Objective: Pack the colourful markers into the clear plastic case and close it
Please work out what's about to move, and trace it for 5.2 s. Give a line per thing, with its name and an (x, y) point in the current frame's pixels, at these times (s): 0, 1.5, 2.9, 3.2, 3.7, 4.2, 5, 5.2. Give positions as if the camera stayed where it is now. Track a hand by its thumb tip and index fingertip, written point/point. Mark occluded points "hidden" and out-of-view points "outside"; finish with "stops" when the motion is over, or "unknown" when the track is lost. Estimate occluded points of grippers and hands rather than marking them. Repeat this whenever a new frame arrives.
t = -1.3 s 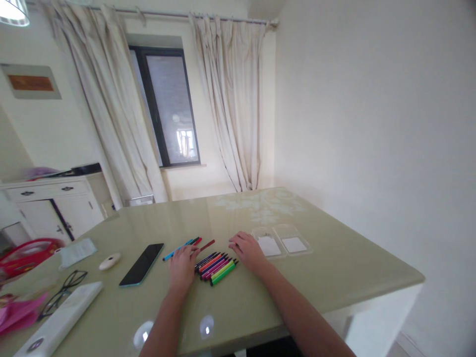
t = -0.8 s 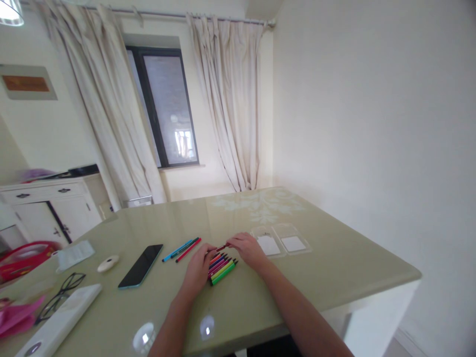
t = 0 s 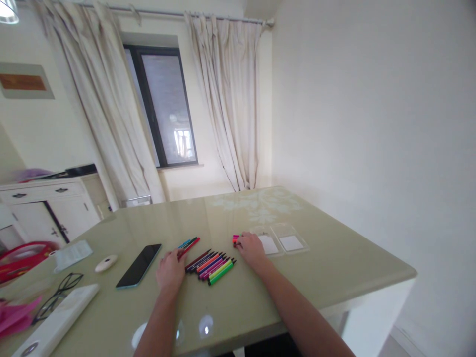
red marker: (188, 248) (196, 256) hidden hidden hidden hidden hidden hidden
dark green marker: (188, 244) (188, 244) (217, 250) (217, 248) (200, 247) (195, 246) stops
light blue marker: (182, 246) (182, 246) (182, 246) (182, 246) (182, 246) (179, 248) (210, 244) (216, 249)
left hand: (182, 254)/(182, 252) (187, 251)/(190, 251) (212, 252)/(217, 251) (211, 250)/(216, 250) (197, 247)/(202, 246) (178, 249)/(179, 247) (203, 249)/(207, 246) (210, 252)/(215, 251)
right hand: (238, 244)/(238, 246) (243, 241)/(240, 242) (227, 246)/(225, 248) (227, 245)/(225, 246) (240, 234)/(236, 235) (237, 248)/(236, 248) (225, 246)/(222, 234) (224, 250)/(223, 246)

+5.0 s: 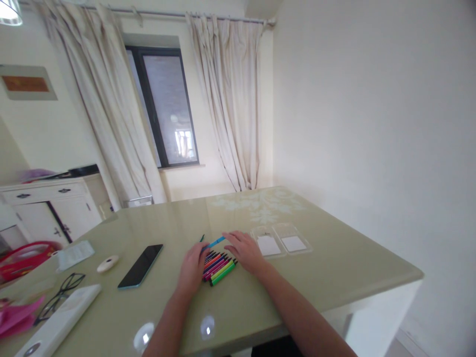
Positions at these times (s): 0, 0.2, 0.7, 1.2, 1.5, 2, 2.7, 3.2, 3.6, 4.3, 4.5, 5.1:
dark green marker: (200, 242) (200, 242) (200, 242) (200, 245) (201, 247) (198, 252) hidden hidden hidden hidden hidden hidden
light blue marker: (213, 244) (219, 249) (183, 242) (194, 250) (194, 252) (194, 252) (196, 252) (197, 252) (197, 252) (196, 244) stops
bright green marker: (223, 274) (223, 274) (223, 274) (223, 274) (223, 274) (223, 274) (223, 274) (226, 271) (225, 268) (221, 255) stops
magenta marker: (216, 269) (216, 269) (216, 269) (216, 269) (216, 269) (216, 269) (216, 269) (222, 263) (220, 262) (218, 251) (218, 250) hidden
light blue marker cap: hidden hidden (250, 232) (244, 247) hidden hidden hidden (246, 245) stops
left hand: (205, 249)/(209, 247) (212, 253)/(217, 251) (179, 248)/(182, 246) (193, 249)/(193, 249) (192, 249)/(192, 251) (190, 255)/(193, 251) (204, 248)/(206, 248) (232, 269)/(215, 247) (229, 266)/(211, 249) (226, 255)/(212, 237) (225, 254)/(212, 236) (222, 256)/(221, 254)
right hand: (227, 246)/(224, 235) (226, 250)/(225, 246) (249, 233)/(245, 232) (246, 249)/(246, 248) (247, 247)/(247, 248) (247, 246)/(246, 247) (249, 244)/(246, 244) (261, 233)/(257, 231) (260, 236)/(259, 237) (251, 238)/(249, 240) (250, 239)/(249, 239) (248, 229)/(246, 231)

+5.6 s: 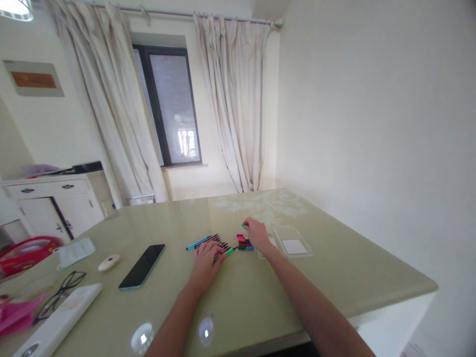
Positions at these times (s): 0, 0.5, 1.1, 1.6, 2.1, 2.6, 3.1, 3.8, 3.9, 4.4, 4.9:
dark green marker: hidden hidden hidden hidden hidden hidden hidden hidden (200, 241) (220, 243) (226, 246)
bright green marker: (225, 254) (224, 247) (229, 249) (241, 277) (237, 279) stops
bright green marker cap: (244, 226) (239, 240) hidden hidden hidden hidden hidden hidden hidden hidden hidden
left hand: (223, 254)/(223, 255) (221, 248)/(224, 246) (225, 251)/(229, 248) (239, 280)/(239, 279) (189, 247)/(193, 241) (192, 249)/(196, 244) (192, 249)/(193, 247) (190, 249)/(190, 250) (191, 246)/(192, 246) (211, 246)/(214, 243) (216, 249)/(218, 246)
right hand: (246, 228)/(243, 228) (240, 239)/(238, 238) (236, 246)/(234, 246) (243, 243)/(241, 244) (242, 251)/(241, 250) (241, 251)/(241, 250) (241, 251)/(241, 250) (241, 252)/(240, 251) (241, 249)/(239, 249) (243, 240)/(238, 239) (241, 242)/(238, 241)

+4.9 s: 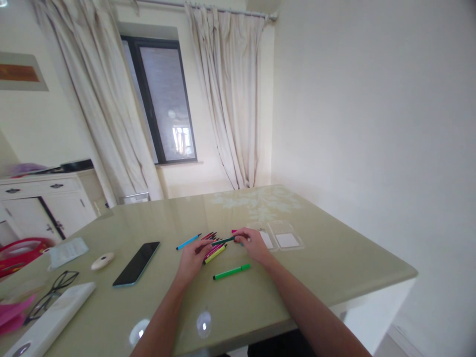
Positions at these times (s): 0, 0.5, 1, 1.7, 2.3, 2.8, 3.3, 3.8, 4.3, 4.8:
brown marker: hidden hidden hidden (198, 241) (216, 240) (220, 242) (222, 247) (228, 260) stops
dark green marker: (222, 241) (231, 258) (230, 267) stops
left hand: (211, 244)/(214, 241) (223, 259)/(223, 259) (192, 247)/(199, 242) (190, 242)/(192, 242) (207, 239)/(209, 237) (211, 243)/(213, 240) (220, 248)/(221, 248) (218, 252)/(220, 253) (197, 246)/(201, 245) (194, 249)/(196, 251)

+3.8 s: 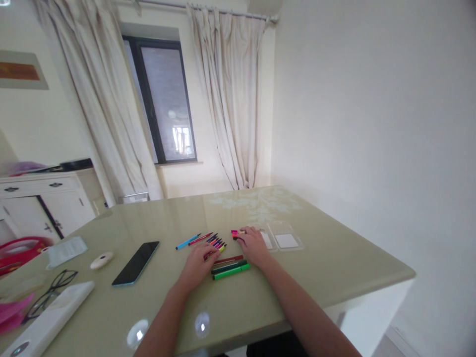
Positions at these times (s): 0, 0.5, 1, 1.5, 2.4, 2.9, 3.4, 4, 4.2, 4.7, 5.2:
yellow marker: (221, 249) (221, 249) (221, 249) (221, 249) (221, 249) (221, 249) (221, 249) (221, 249) (221, 249) (212, 251) (211, 252)
black marker: hidden hidden hidden (202, 245) (215, 241) (221, 242) (222, 240) (223, 244) (224, 252) (222, 259) (225, 259)
left hand: (218, 252)/(219, 253) (197, 247)/(200, 245) (193, 249)/(195, 252) (194, 248)/(195, 252) (207, 243)/(210, 242) (210, 245)/(214, 244) (211, 244)/(213, 243) (212, 244)/(214, 244) (213, 251)/(213, 253) stops
right hand: (238, 239)/(235, 238) (237, 243)/(235, 240) (238, 241)/(236, 240) (237, 238)/(234, 238) (236, 234)/(233, 234) (235, 236)/(232, 236) (234, 234)/(232, 234) (233, 239)/(232, 239) (234, 245)/(234, 245) (234, 253)/(232, 254) (245, 230)/(244, 233)

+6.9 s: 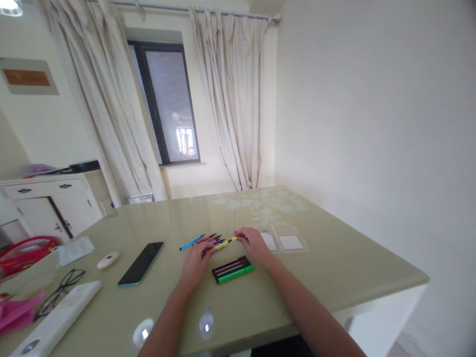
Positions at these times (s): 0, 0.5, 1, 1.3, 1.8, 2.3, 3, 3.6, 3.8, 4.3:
yellow marker: (219, 246) (225, 245) (228, 253) (228, 255) stops
black marker: (229, 264) (229, 264) (229, 264) (228, 256) (225, 248) (229, 261) stops
orange marker: hidden hidden hidden hidden hidden (208, 244) (208, 245) (212, 239) (215, 240) (222, 242)
left hand: (215, 248)/(215, 249) (218, 248)/(219, 249) (225, 262)/(224, 263) (222, 255)/(222, 259) (221, 251)/(223, 249) (224, 260)/(225, 263) (196, 251)/(198, 249) (202, 240)/(203, 238) (206, 241)/(207, 240) (215, 245)/(216, 243)
right hand: (236, 237)/(235, 238) (236, 239)/(234, 239) (240, 249)/(236, 250) (233, 253)/(233, 254) (234, 246)/(232, 246) (244, 235)/(241, 237) (239, 242)/(238, 242) (238, 237)/(234, 236) stops

